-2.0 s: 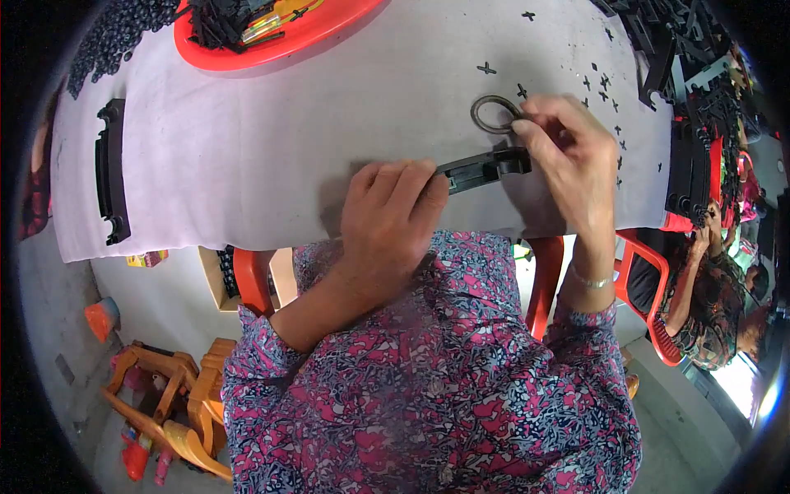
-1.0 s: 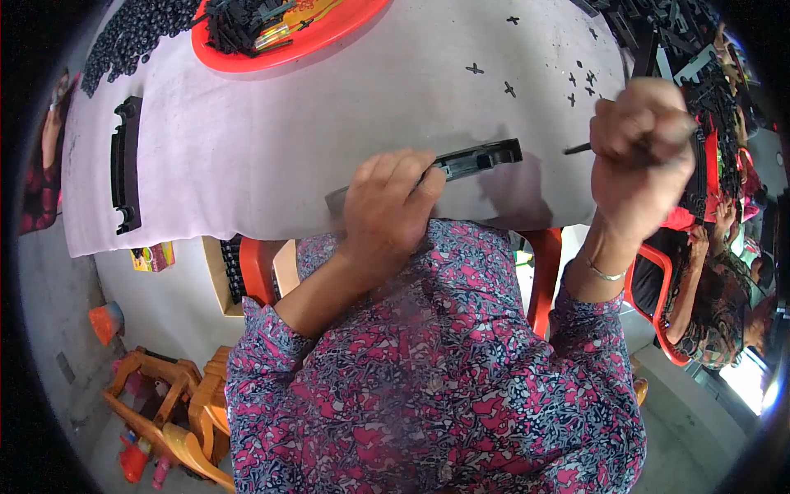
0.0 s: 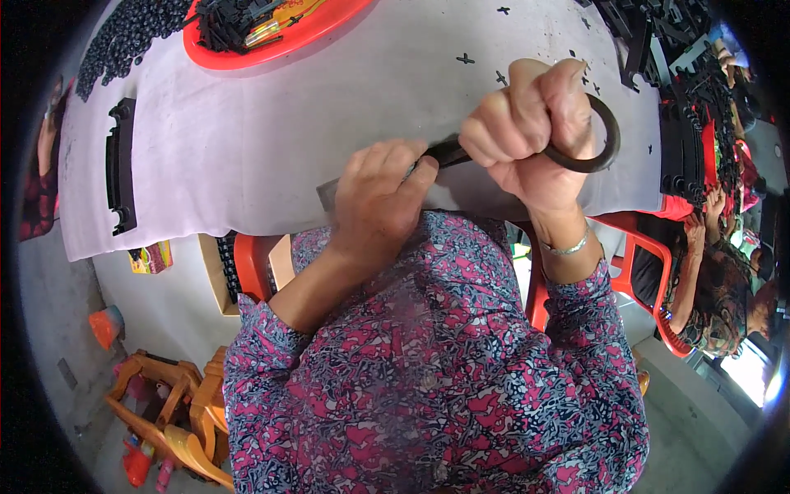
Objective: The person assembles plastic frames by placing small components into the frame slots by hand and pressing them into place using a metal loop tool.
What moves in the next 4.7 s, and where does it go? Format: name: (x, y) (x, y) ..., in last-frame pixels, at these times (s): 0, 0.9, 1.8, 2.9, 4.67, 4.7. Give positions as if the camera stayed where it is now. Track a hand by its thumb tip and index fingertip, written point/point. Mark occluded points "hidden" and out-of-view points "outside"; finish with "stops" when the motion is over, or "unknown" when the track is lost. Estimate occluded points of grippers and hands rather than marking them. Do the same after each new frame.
metal loop tool: (543, 138) (525, 118) (520, 132) (516, 133) (540, 120) (541, 119)
left hand: (419, 184)/(429, 159) (419, 183)/(429, 160) (421, 182)/(428, 159) (424, 169)/(422, 161) stops
right hand: (572, 62)/(541, 130) (529, 58)/(528, 131) (509, 73)/(518, 145) (497, 83)/(505, 143) (564, 72)/(540, 126) (562, 74)/(537, 127)

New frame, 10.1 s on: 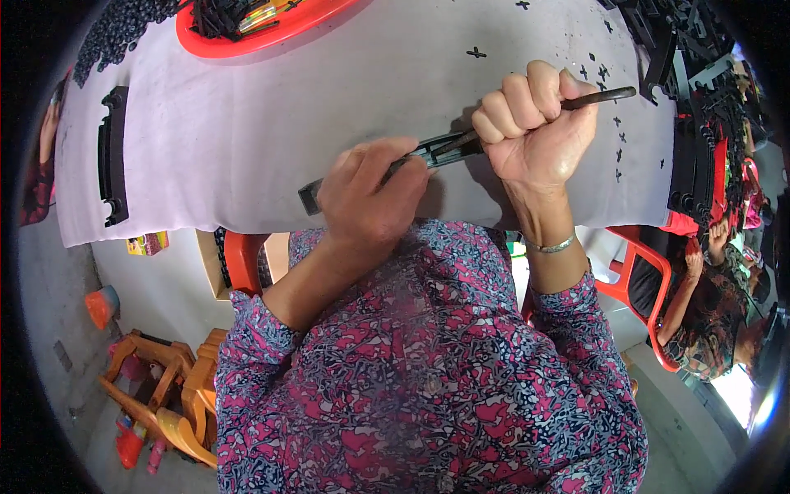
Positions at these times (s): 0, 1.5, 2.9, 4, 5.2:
metal loop tool: (555, 107) (527, 90) stops
black plastic frame: (401, 162) (408, 162) (413, 161) (421, 160) (412, 163)
left hand: (424, 171)/(417, 164) (389, 187)/(381, 147) (396, 188)/(393, 157) (406, 189)/(411, 154) (412, 183)/(410, 148)
right hand: (575, 67)/(552, 115) (527, 90)/(536, 78) (448, 185)/(449, 159) (428, 179)/(463, 187) (440, 155)/(468, 172)

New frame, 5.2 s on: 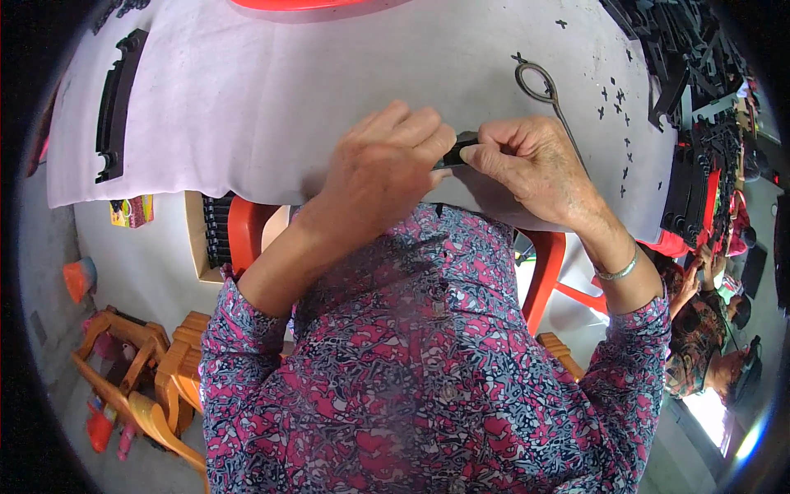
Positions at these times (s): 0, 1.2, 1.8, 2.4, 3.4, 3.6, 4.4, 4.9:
metal loop tool: (557, 107) (557, 107) (557, 107) (557, 107) (548, 108) (550, 113) (652, 152) (623, 158)
black plastic frame: (444, 153) (473, 155) (477, 157) (478, 155) (482, 151) (480, 152) stops
left hand: (440, 173)/(446, 138) (463, 157)/(476, 136) (475, 156)/(479, 138) (485, 154)/(484, 135) (488, 150)/(487, 134) (484, 152)/(486, 136) (486, 158)/(493, 139) (487, 157)/(496, 138)
right hand: (475, 149)/(496, 170) (500, 173)/(524, 176) (514, 175)/(521, 131) (506, 173)/(517, 135) (547, 113)/(560, 114) (551, 118)/(561, 121) (687, 122)/(634, 145) (657, 126)/(597, 158)

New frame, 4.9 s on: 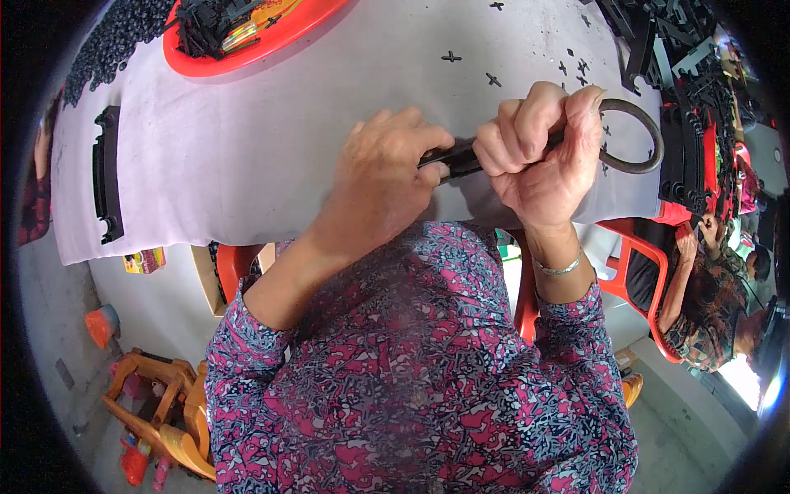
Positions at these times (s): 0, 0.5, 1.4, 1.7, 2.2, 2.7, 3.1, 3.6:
metal loop tool: (570, 137) (567, 167) (492, 245) (566, 162) (580, 148) (577, 145) (572, 137) (563, 127)
right hand: (602, 89)/(538, 145) (611, 141)/(534, 181) (418, 236)/(439, 223) (596, 125)/(525, 168) (620, 120)/(555, 162) (618, 118)/(557, 157) (611, 108)/(554, 147) (593, 89)/(546, 136)

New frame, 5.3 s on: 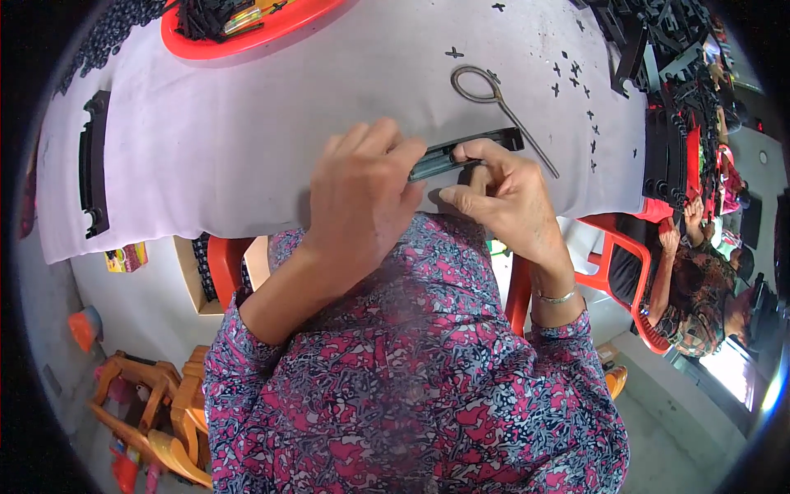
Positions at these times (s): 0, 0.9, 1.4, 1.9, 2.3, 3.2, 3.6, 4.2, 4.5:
black plastic frame: (426, 163) (190, 178) (86, 165) (89, 161) (80, 180) stops
black plastic frame: hidden hidden hidden hidden (652, 67) (631, 33) (418, 80) (387, 113) (389, 42)
left hand: (409, 182)/(413, 160) (225, 189)/(207, 164) (122, 169)/(104, 166) (103, 178)/(84, 176) (142, 147)/(118, 133) (231, 139)/(225, 123) (254, 132)/(224, 96) (340, 148)/(329, 102) (347, 132)/(329, 84)
right hand: (445, 196)/(457, 163) (408, 166)/(409, 110) (416, 149)/(415, 141) (403, 150)/(403, 140) (484, 104)/(505, 85) (600, 41)/(609, 49) (460, 114)/(466, 75) (456, 117)/(448, 71) (451, 98)/(461, 62)

